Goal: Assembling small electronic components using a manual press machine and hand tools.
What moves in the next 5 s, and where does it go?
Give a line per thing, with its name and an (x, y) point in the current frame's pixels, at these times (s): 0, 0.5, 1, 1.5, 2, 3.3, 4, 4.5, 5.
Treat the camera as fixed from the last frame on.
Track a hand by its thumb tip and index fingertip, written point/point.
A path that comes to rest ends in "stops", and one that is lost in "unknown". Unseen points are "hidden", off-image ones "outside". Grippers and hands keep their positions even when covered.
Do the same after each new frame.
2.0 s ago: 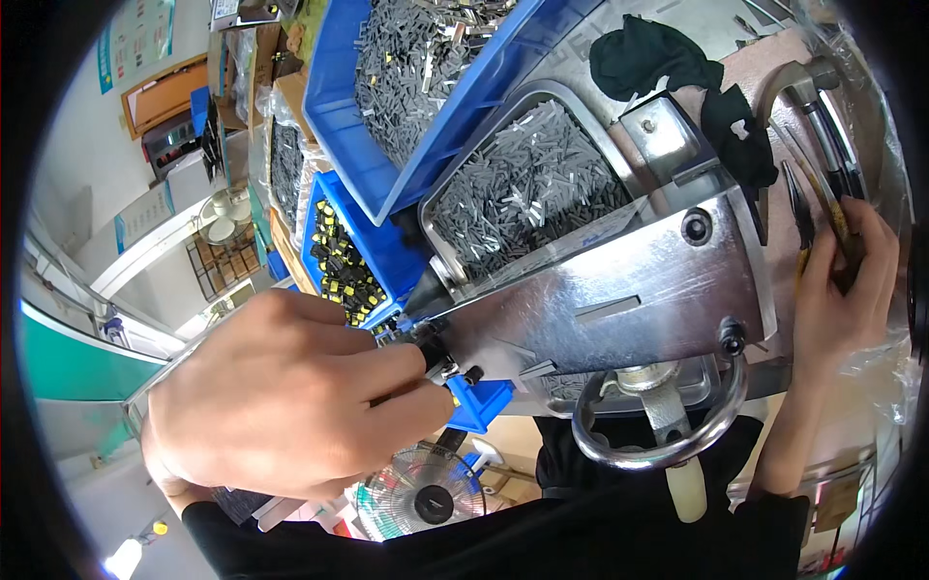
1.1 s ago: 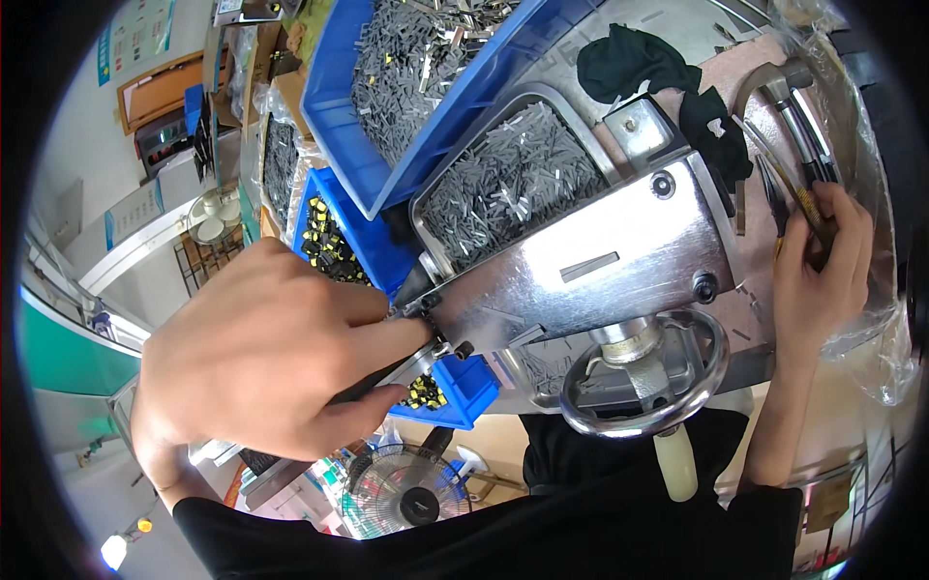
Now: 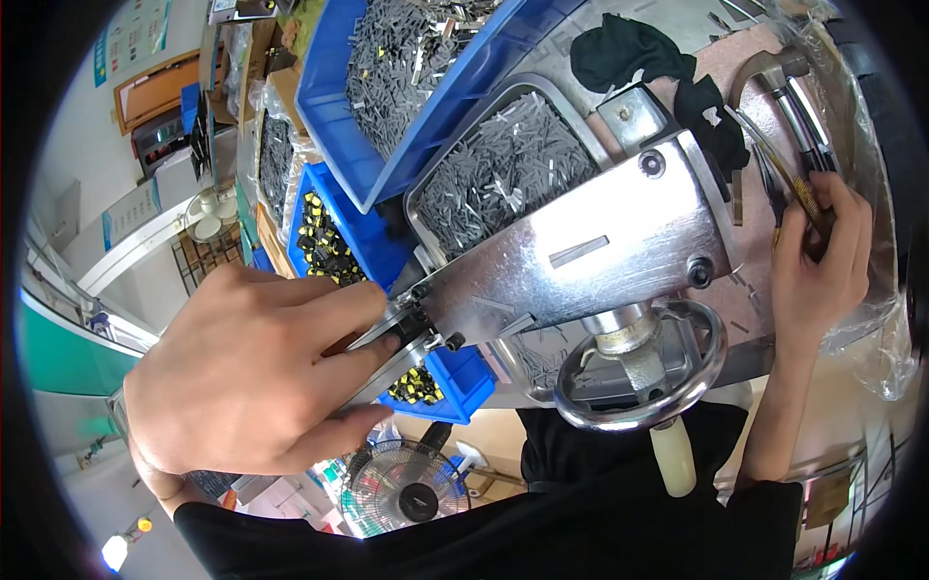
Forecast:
stack of dark gray component strips: (348, 371) (346, 368) (340, 372) (327, 386) stops
left hand: (358, 414)/(363, 362) (351, 395)/(348, 366) (364, 397)/(360, 365) (368, 383)/(348, 362) (365, 387)/(344, 372) (370, 386)/(357, 353) (362, 397)/(369, 359) (362, 389)/(356, 361) (358, 379)/(365, 363)

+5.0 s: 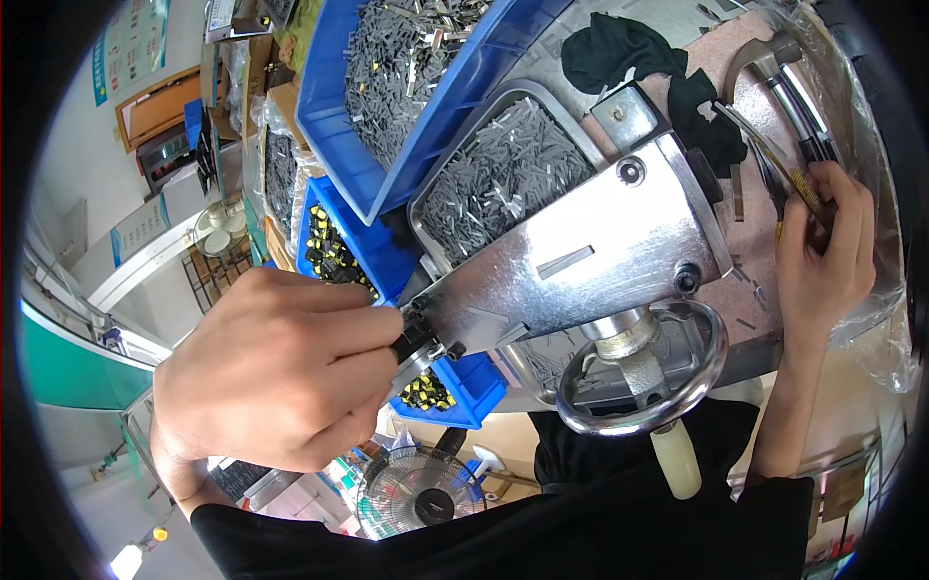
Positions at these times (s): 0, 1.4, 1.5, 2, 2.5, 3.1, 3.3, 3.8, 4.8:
left hand: (364, 389)/(369, 373) (382, 388)/(363, 364) (371, 388)/(360, 367) (350, 384)/(342, 372) (345, 388)/(335, 371) (345, 384)/(340, 371) (348, 373)/(353, 361) (349, 374)/(379, 351) (341, 394)/(341, 375)

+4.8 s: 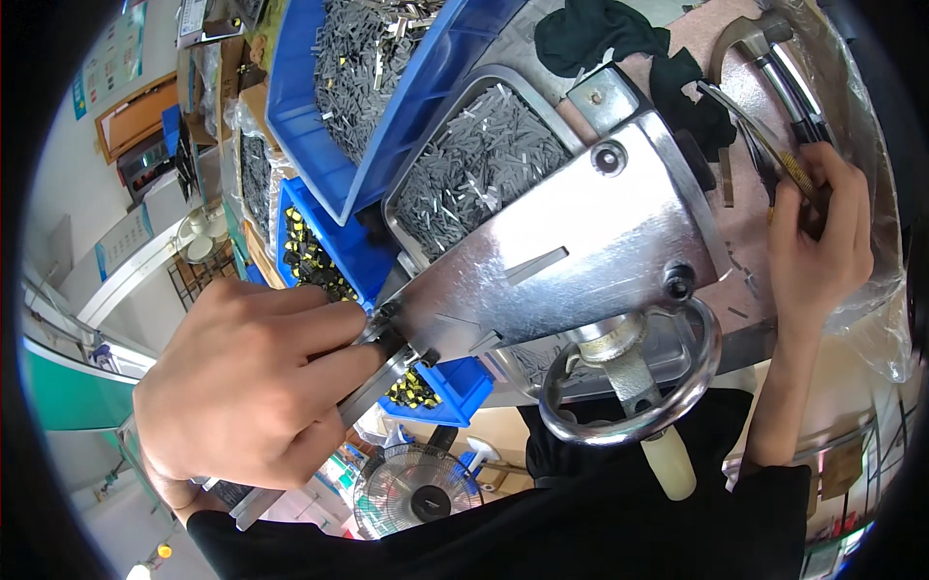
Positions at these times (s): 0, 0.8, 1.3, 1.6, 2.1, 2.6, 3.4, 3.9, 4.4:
metal tweezers with yellow grip: (774, 151) (810, 189) (387, 380) (477, 355) hidden hidden (427, 397) (399, 387) (367, 376)
stack of dark gray component strips: (314, 406) (280, 434) (290, 424) stops
left hand: (319, 404)/(316, 386) (286, 429)/(322, 390) (283, 417)/(328, 378) (299, 415)/(322, 384) (304, 413)/(324, 378) (300, 416)/(315, 379) (291, 416)/(310, 381) (280, 406)/(329, 368) (278, 407)/(329, 362)
right hand: (799, 174)/(805, 145) (807, 201)/(815, 144) (449, 362)/(390, 344) (417, 350)/(440, 358) unknown

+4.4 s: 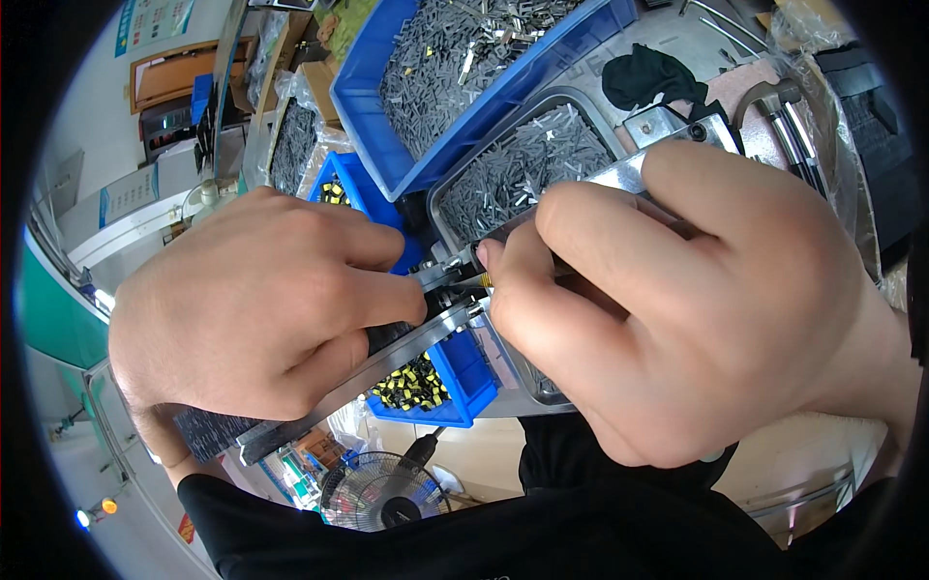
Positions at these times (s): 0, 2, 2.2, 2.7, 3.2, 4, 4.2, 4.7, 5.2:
metal tweezers with yellow grip: (485, 281) (472, 286) (469, 288) (479, 290) (483, 294) (490, 294) (513, 291) (489, 285) hidden
left hand: (318, 342)/(383, 307) (334, 346)/(383, 312) (324, 349)/(371, 315) (328, 341)/(353, 323) (334, 337)/(376, 312) (326, 359)/(392, 312) (329, 357)/(389, 316) (323, 354)/(374, 323) (329, 367)/(369, 331)
right hand: (551, 262)/(566, 249) (563, 279)/(572, 272) (546, 268)/(554, 263) (542, 261)/(546, 252) (534, 275)/(548, 267) (541, 293)/(563, 292) (612, 344)/(632, 343) (443, 351)/(460, 351) (555, 386)/(572, 392)

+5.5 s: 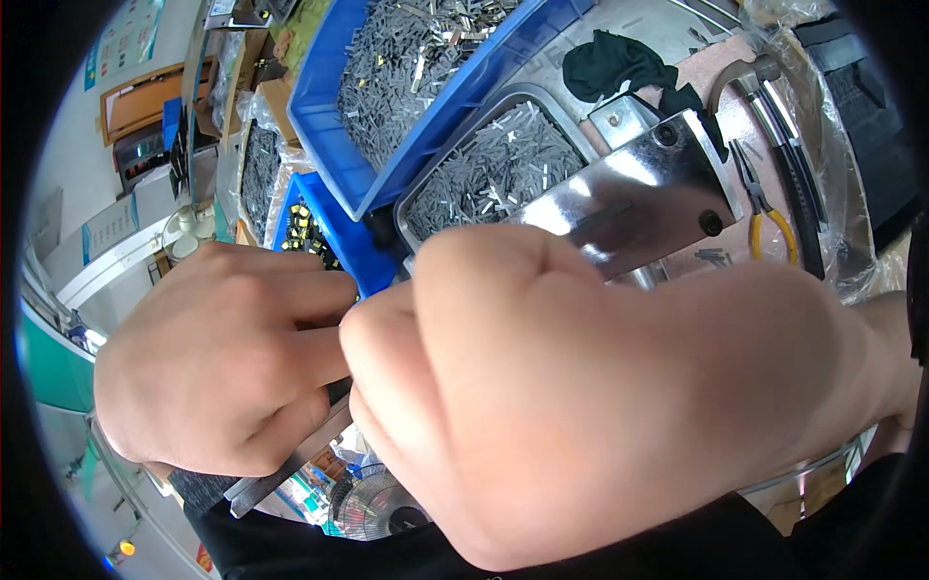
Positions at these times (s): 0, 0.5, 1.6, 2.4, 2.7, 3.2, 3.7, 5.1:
metal tweezers with yellow grip: hidden hidden hidden (616, 249) (605, 257) (585, 267) (585, 258) (597, 292)
stack of dark gray component strips: (302, 412) (299, 408) (309, 396) (330, 383) (332, 384) (315, 399) (324, 379) (300, 408)
left hand: (316, 394)/(320, 364) (312, 386)/(337, 348) (298, 378)/(354, 342) (336, 340)/(409, 307) (345, 346)/(404, 310) (329, 346)/(377, 317) (342, 360)/(369, 329) (331, 395)/(339, 349)
right hand: (496, 399)/(513, 404) (551, 413)/(565, 416) unknown

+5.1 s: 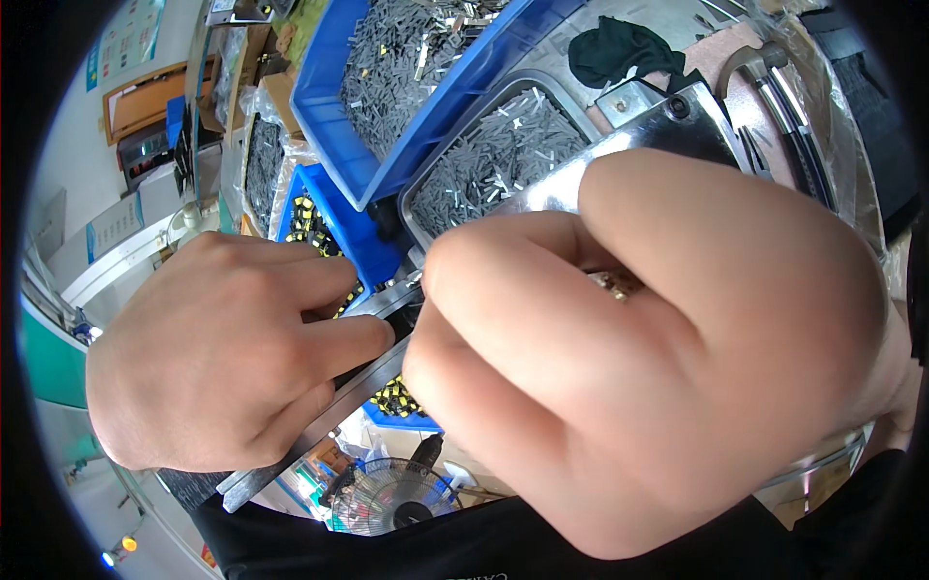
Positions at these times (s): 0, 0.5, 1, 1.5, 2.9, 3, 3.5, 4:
metal tweezers with yellow grip: (613, 286) (624, 287) (613, 293) (605, 297) (711, 247) (673, 239) (410, 323) (428, 303)
stack of dark gray component strips: (299, 406) (301, 406) (301, 413) (315, 433) (338, 357) (298, 412) (303, 402) (302, 398)
left hand: (331, 392)/(340, 344) (337, 391)/(338, 348) (339, 396)/(346, 347) (361, 412)/(354, 363) (351, 327)/(395, 306) (305, 382)/(349, 352) (312, 386)/(346, 346) (321, 384)/(345, 341)
right hand: (509, 421)/(479, 428) (425, 389)/(386, 389) (590, 414)/(581, 419) (565, 406)/(558, 412) (719, 280)/(708, 286) (700, 288)/(699, 304) (539, 353)/(532, 333) (550, 339)/(609, 372)

